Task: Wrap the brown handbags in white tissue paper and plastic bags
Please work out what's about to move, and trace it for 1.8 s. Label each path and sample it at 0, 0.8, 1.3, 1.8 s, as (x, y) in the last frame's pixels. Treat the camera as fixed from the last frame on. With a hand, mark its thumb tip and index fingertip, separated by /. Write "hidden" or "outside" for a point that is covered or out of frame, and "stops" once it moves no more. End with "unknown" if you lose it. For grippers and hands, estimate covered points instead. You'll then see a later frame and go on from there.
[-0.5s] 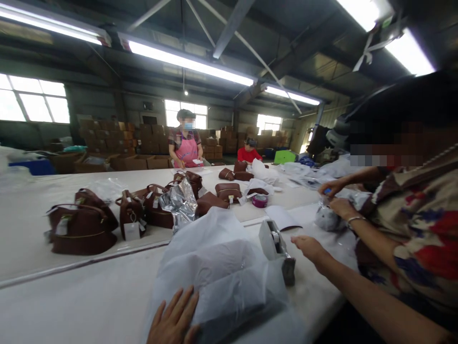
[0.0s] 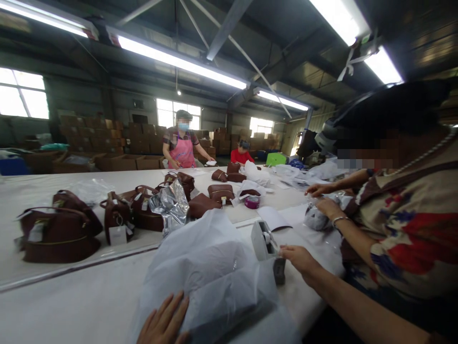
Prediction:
tissue-wrapped handbag: (213, 290) (209, 297) (202, 305) (203, 300)
strip of clear tape: (278, 248) (231, 269) (196, 289) hidden
right hand: (280, 251)/(282, 257) (243, 301)/(228, 279) (210, 326)/(199, 294) (212, 292)/(207, 260)

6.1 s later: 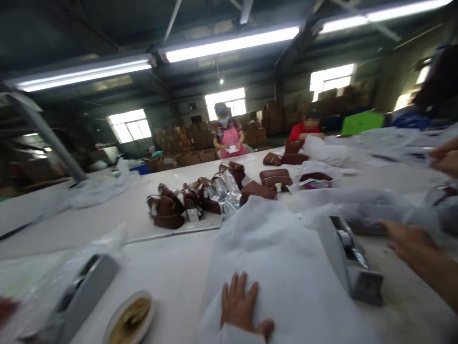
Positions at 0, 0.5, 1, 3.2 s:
white plastic bag with green print: (240, 334) outside (260, 289) (248, 235)

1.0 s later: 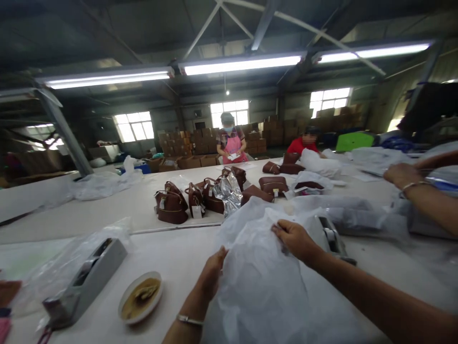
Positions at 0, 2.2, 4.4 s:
white plastic bag with green print: (258, 277) (249, 230) (140, 247)
large white tissue sheet: (315, 306) (315, 306) (268, 260)
right hand: (271, 229)/(280, 237) (234, 205)/(235, 213) (283, 241)/(274, 241)

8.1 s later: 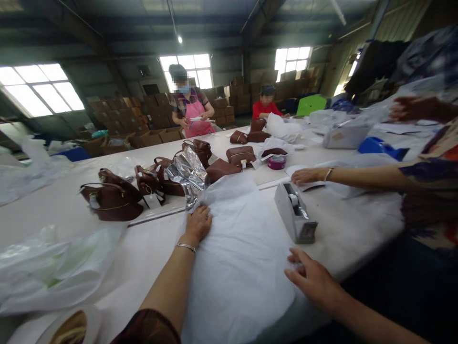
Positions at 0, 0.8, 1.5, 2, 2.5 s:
right hand: (287, 266)/(288, 249) (269, 288)/(269, 286) (284, 297)/(291, 307) (290, 298)/(294, 312) (302, 301)/(302, 304)

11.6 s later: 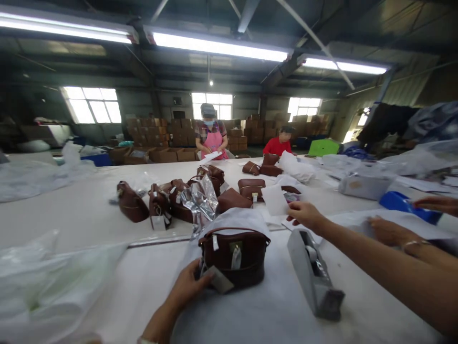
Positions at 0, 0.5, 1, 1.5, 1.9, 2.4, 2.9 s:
small white paper piece: (276, 200) (248, 310) (241, 315) (234, 313) (234, 320) stops
left hand: (213, 274)/(212, 264) (211, 279)/(197, 259) (215, 280)/(202, 257) (215, 281)/(201, 253) (197, 280)/(193, 252) (211, 266)/(194, 243) (205, 269)/(195, 251)
right hand: (284, 212)/(283, 214) (281, 322)/(273, 329) (268, 321)/(263, 330) (255, 327)/(244, 323) outside/(242, 336) stops

